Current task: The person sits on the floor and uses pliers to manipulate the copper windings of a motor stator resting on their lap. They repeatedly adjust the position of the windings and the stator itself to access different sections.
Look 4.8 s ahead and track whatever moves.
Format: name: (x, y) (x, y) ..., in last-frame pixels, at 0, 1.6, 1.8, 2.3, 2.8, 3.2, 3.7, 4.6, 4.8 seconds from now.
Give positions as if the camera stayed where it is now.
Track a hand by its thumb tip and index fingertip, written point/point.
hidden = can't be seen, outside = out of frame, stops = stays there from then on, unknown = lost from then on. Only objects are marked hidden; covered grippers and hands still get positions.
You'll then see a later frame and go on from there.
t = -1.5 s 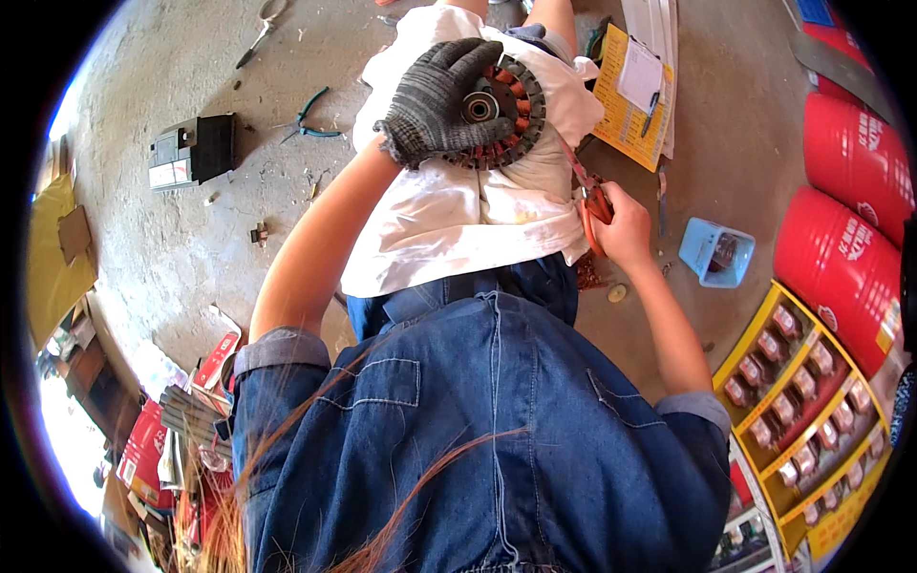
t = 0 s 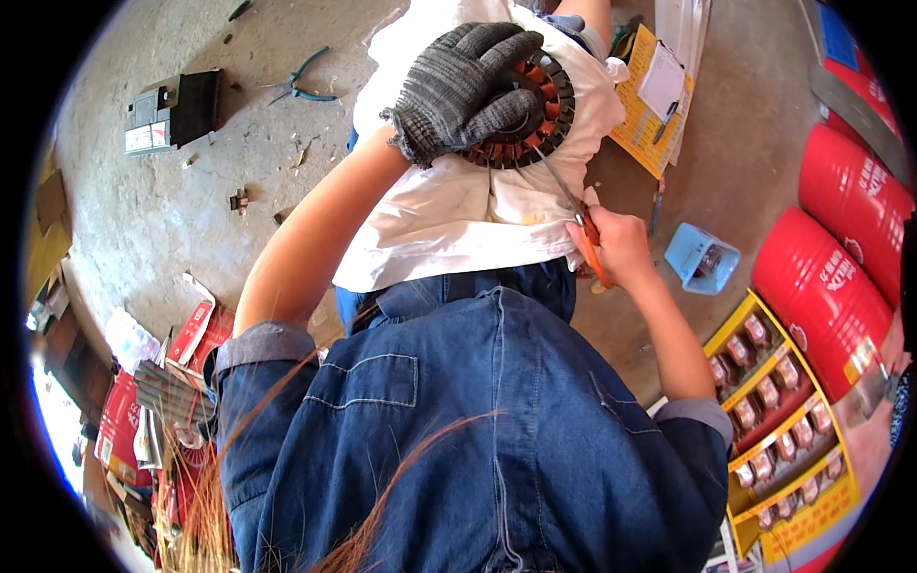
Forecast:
orange-handled scissors: (579, 215) (590, 220) (589, 222) (587, 229) (589, 236) (587, 226) (573, 209) (588, 223) (589, 227)
right hand: (563, 229)/(595, 232) (565, 240)/(606, 242) (563, 244)/(603, 246) (566, 245)/(593, 248) (567, 249)/(593, 257) (568, 235)/(603, 248) (556, 215)/(587, 215) (562, 240)/(602, 248) (563, 242)/(603, 255)

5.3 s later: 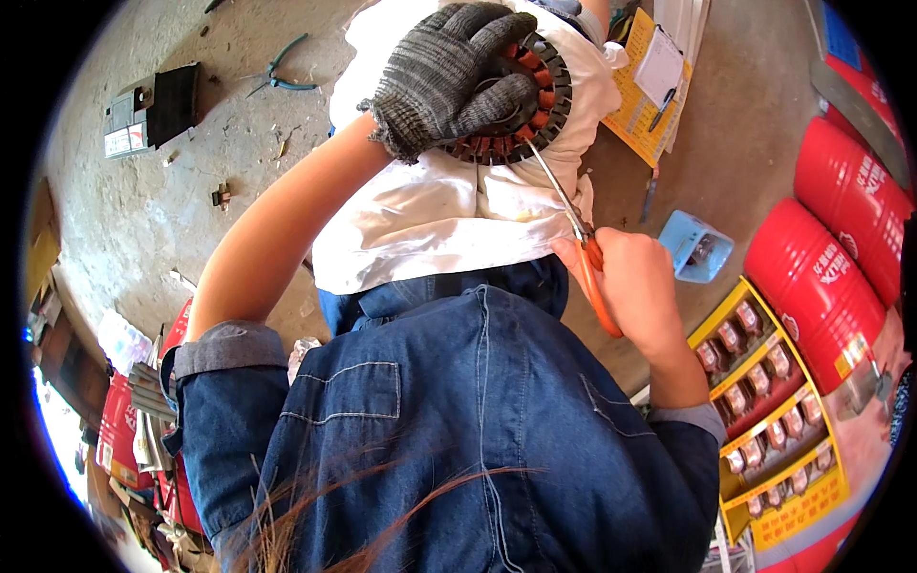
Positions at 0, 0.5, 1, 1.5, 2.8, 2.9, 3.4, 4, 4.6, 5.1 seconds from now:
orange-handled scissors: (583, 236) (566, 206) (574, 208) (583, 220) (576, 200) (578, 199) (581, 214) (582, 214) (567, 197) (577, 205)
right hand: (553, 248)/(602, 264) (549, 207)/(582, 213) (553, 234)/(588, 221) (560, 238)/(598, 244) (547, 212)/(589, 212) (550, 215)/(591, 216) (556, 234)/(596, 236) (553, 228)/(595, 239) (542, 207)/(580, 203) (552, 228)/(591, 217)

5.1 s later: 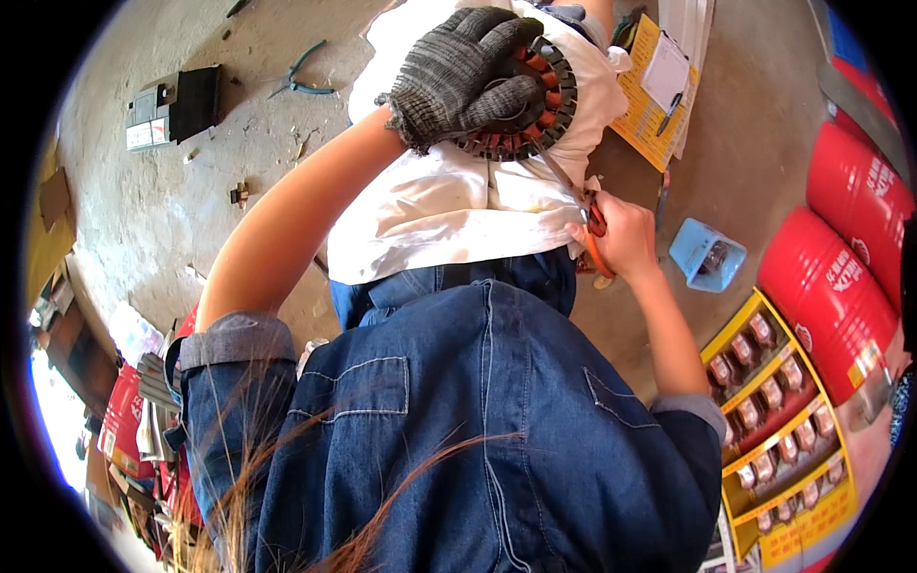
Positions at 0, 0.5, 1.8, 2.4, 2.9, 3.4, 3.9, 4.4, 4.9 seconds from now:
orange-handled scissors: (586, 206) (592, 213) (579, 195) (587, 215) (590, 221) (586, 217) (585, 207) (571, 190) (573, 193)
right hand: (561, 228)/(600, 218) (562, 228)/(606, 234) (554, 212)/(592, 210) (563, 233)/(601, 235) (565, 236)/(603, 242) (562, 233)/(601, 240) (560, 219)/(600, 221) (549, 206)/(585, 199) (550, 208)/(588, 209)

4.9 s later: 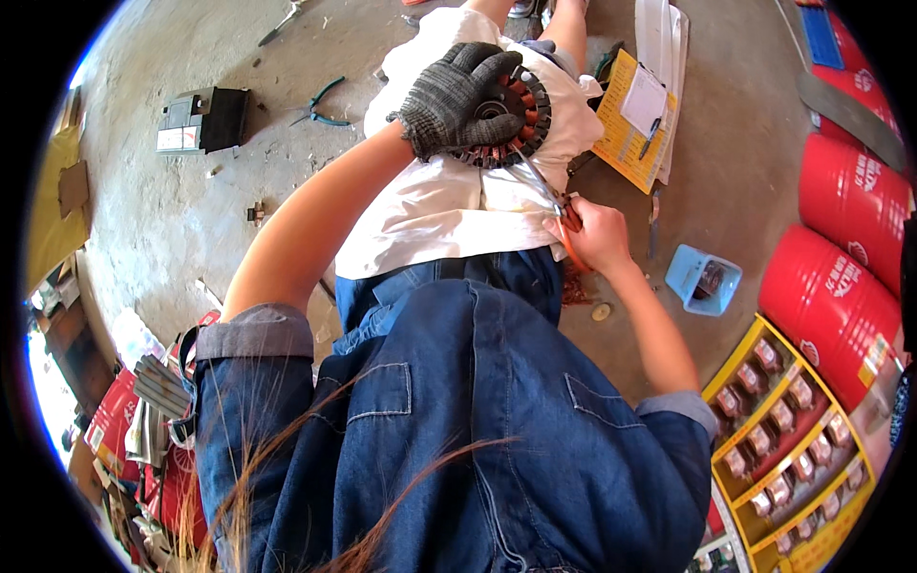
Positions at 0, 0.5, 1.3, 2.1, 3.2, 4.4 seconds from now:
orange-handled scissors: (562, 209) (566, 207) (574, 220) (577, 231) (576, 239) (571, 224)
left hand: (515, 126)/(513, 57) (517, 128)/(518, 59) (523, 126)/(524, 56) (523, 135)/(520, 54) (518, 143)/(520, 59) (514, 148)/(519, 64)
right hand: (541, 223)/(577, 224) (547, 223)/(582, 220) (553, 235)/(587, 234) (551, 248)/(591, 247) (553, 256)/(594, 259) (551, 243)/(582, 221)

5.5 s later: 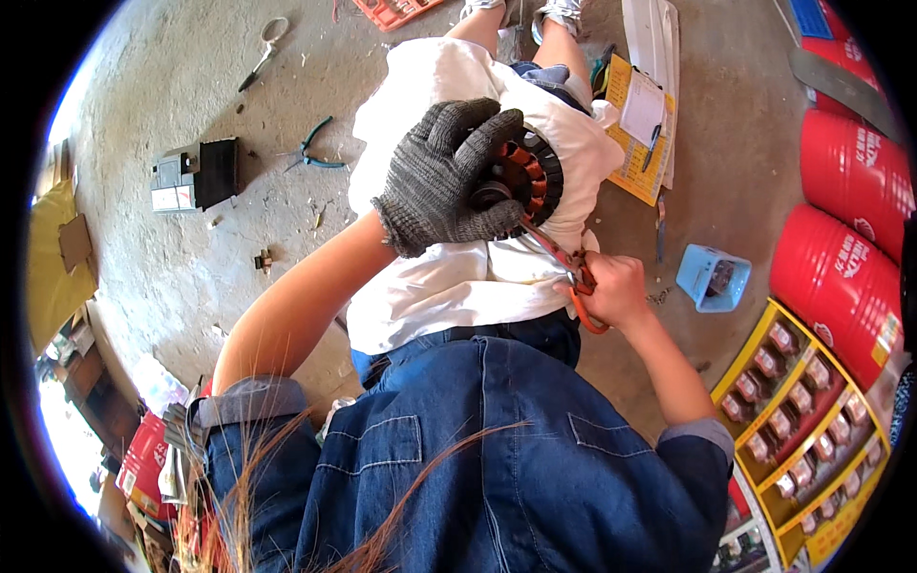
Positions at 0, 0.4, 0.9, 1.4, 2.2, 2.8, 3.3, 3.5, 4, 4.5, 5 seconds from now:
motor stator with copper windings: (503, 179) (501, 183) (499, 183) (499, 176) (500, 184) (500, 179) (498, 174) (505, 175) (488, 151) (477, 163) (444, 168)
orange-handled scissors: (573, 268) (573, 278) (578, 284) (570, 256) (575, 278) (569, 257) (570, 244) (573, 243) (574, 224) (573, 236) (546, 236)
left hand: (514, 210)/(516, 117) (512, 206)/(511, 114) (512, 206)/(510, 113) (510, 209)/(506, 115) (511, 206)/(506, 114) (507, 206)/(506, 113) (513, 191)/(510, 101) (520, 189)/(519, 102) (505, 150)/(503, 95) (496, 188)/(482, 90) (452, 176)/(445, 88)
right hand: (552, 291)/(583, 270) (552, 304)/(581, 278) (556, 308)/(591, 292) (553, 279)/(586, 263) (554, 298)/(582, 277) (550, 277)/(578, 255) (549, 262)/(579, 248) (551, 259)/(582, 249) (556, 240)/(584, 225) (550, 245)/(580, 228) (527, 254)/(562, 240)

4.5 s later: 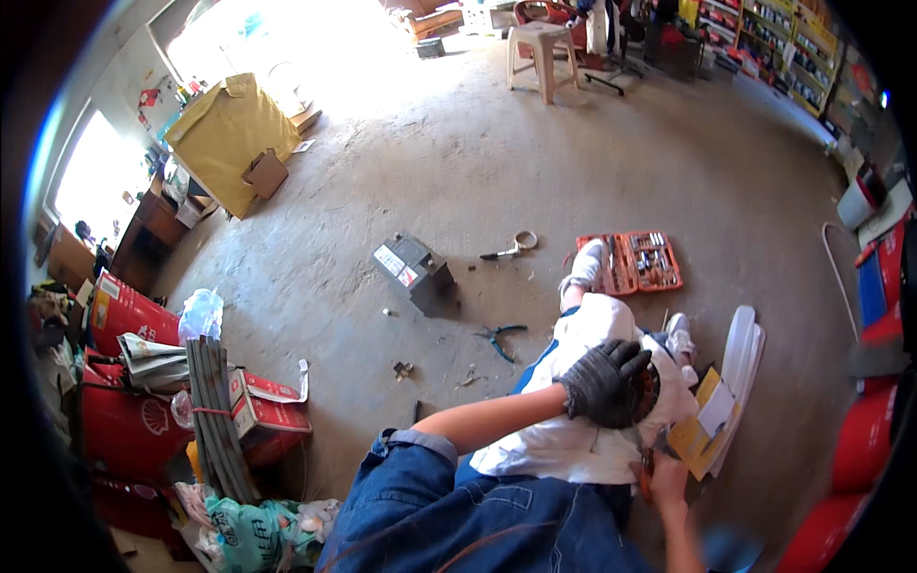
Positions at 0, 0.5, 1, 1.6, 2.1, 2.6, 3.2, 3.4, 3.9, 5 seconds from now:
motor stator with copper windings: (626, 387) (608, 383) stops
orange-handled scissors: (645, 464) (630, 457) (625, 464) (623, 457) (631, 465) (651, 464) (633, 462) (633, 456) (633, 469) (632, 482)
left hand: (626, 406)/(648, 349) (607, 390)/(630, 343) (607, 406)/(630, 349) (603, 404)/(623, 346) (613, 391)/(622, 345) (625, 393)/(632, 350) (621, 390)/(630, 352) stops
right hand: (629, 465)/(650, 462) (616, 461)/(637, 465) (609, 472)/(634, 473) (609, 467)/(632, 466) (616, 470)/(641, 485) (633, 465)/(673, 488) (622, 466)/(639, 465) (620, 462)/(640, 461) (613, 477)/(643, 482) (616, 505)/(634, 503)

